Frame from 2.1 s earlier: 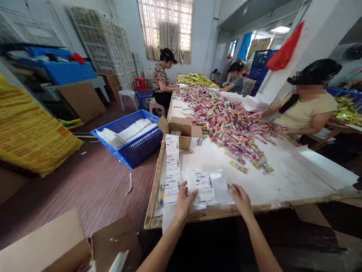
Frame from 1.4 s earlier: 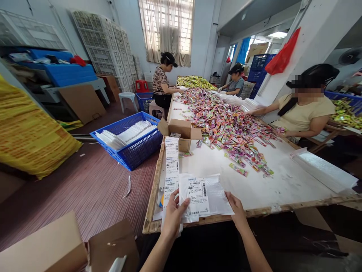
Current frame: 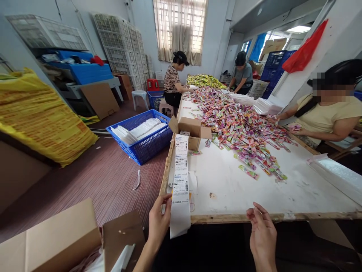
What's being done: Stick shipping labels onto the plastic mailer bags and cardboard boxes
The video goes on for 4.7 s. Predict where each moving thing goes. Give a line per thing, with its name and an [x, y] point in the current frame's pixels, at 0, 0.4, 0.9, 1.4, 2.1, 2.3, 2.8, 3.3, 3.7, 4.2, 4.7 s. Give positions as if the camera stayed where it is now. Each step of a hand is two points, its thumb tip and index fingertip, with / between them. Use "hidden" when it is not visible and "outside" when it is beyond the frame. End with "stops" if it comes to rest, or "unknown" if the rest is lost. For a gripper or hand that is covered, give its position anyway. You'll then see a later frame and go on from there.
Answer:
left hand: [171, 199]/[172, 196] [171, 202]/[173, 198] [173, 206]/[175, 199] [183, 223]/[180, 208] [178, 223]/[180, 217] [178, 222]/[180, 216] [178, 222]/[180, 216] [177, 219]/[178, 209] [175, 216]/[178, 209] [176, 215]/[179, 208] [177, 214]/[179, 208]
right hand: [255, 207]/[254, 205] [237, 207]/[236, 205] [216, 213]/[214, 212] [206, 218]/[204, 218] [199, 222]/[196, 222] [198, 222]/[195, 223] [197, 221]/[194, 223] [200, 222]/[197, 223] [203, 226]/[200, 227] [228, 233]/[226, 230] [245, 237]/[242, 233]

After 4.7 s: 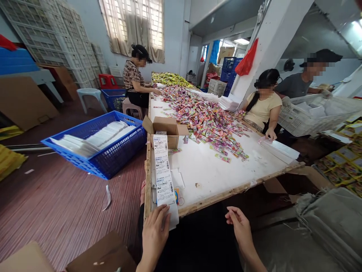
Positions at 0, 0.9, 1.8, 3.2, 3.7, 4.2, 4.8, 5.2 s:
long strip of shipping labels: [163, 175] [164, 175] [162, 177] [162, 183] [163, 171] [164, 177] [163, 180] [170, 175]
white plastic mailer bag: hidden hidden hidden [197, 176] [197, 176] [194, 173] [205, 185] [205, 185]
left hand: [168, 214]/[170, 208] [168, 214]/[170, 208] [167, 217]/[169, 212] [166, 223]/[170, 218] [178, 200]/[175, 190] [165, 197]/[160, 188] [166, 201]/[165, 195] [168, 192]/[173, 200]
right hand: [230, 209]/[227, 209] [242, 218]/[239, 216] [254, 214]/[252, 211] [238, 227]/[237, 226] [212, 186]/[214, 187] [204, 177]/[206, 180] [185, 182]/[179, 177] [184, 206]/[176, 195]

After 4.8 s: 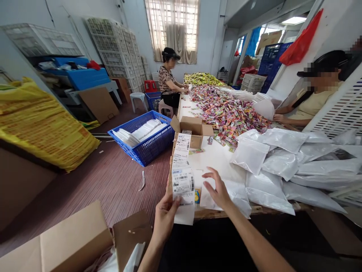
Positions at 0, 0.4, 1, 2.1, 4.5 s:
long strip of shipping labels: [182, 175] [189, 172] [181, 176] [187, 175] [183, 177]
white plastic mailer bag: [268, 193] [268, 193] [268, 193] [251, 181] hidden
white shipping label: hidden hidden [241, 192] [211, 185] hidden
left hand: [183, 197]/[183, 190] [186, 188]/[190, 196] [172, 184]/[173, 187] [188, 187]/[184, 176] [186, 187]/[189, 190]
right hand: [204, 182]/[198, 175] [200, 206]/[193, 193] [233, 181]/[230, 183] [263, 190]/[263, 187] [252, 158]/[252, 163]

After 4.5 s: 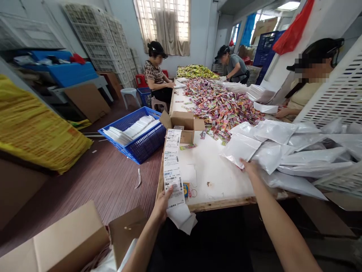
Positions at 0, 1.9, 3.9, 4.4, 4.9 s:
long strip of shipping labels: [173, 175] hidden [165, 181] [168, 177] [173, 174]
white plastic mailer bag: [240, 150] [179, 189] [179, 189] [206, 191] hidden
white plastic mailer bag: [269, 157] [269, 157] [208, 184] [230, 206] hidden
right hand: [241, 153]/[242, 157] [190, 172]/[192, 171] [193, 183]/[195, 170] [207, 173]/[212, 175] unknown

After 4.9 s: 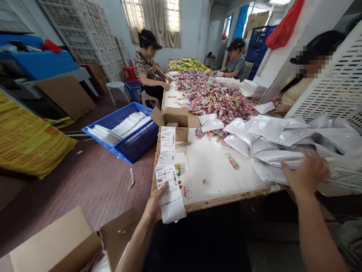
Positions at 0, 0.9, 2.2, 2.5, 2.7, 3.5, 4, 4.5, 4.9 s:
long strip of shipping labels: [167, 175] [141, 181] [163, 178] [146, 187] [147, 182] [158, 178] [171, 171] [143, 186] [164, 188]
white plastic mailer bag: [277, 158] [196, 191] [191, 184] [191, 184] [186, 187] [178, 189] stops
white shipping label: hidden hidden [165, 197] [192, 185] [180, 186] [172, 185] stops
white shipping label: hidden hidden hidden hidden hidden hidden [178, 190] [214, 180] [199, 188]
left hand: [169, 184]/[174, 180] [140, 192]/[142, 187] [160, 182]/[168, 177] [136, 185]/[145, 178] [141, 190]/[149, 182] [158, 185]/[155, 171] [175, 201]/[182, 200] [143, 185]/[150, 178] [166, 190]/[171, 192]

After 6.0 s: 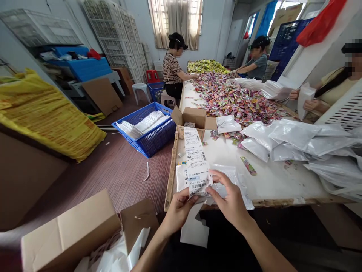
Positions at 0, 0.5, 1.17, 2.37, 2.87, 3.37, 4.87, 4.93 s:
long strip of shipping labels: [196, 166] [190, 141] [159, 181] [172, 177] [172, 170] [180, 166] [176, 174] [176, 174]
white plastic mailer bag: [232, 185] [232, 185] [223, 189] hidden hidden hidden hidden hidden
white shipping label: [199, 182] [192, 157] [203, 186] hidden hidden hidden hidden hidden
bunch of white mailer bags: hidden hidden hidden [343, 168] [343, 168] [352, 168] hidden hidden
left hand: [200, 197]/[206, 192] [173, 159]/[189, 158] [162, 179]/[168, 175] [171, 176]/[177, 173] [173, 175]/[177, 173] [181, 168]/[184, 165] [179, 176]/[183, 177] [178, 176]/[182, 177]
right hand: [212, 192]/[213, 174] [203, 165]/[194, 162] [197, 182]/[200, 168] unknown

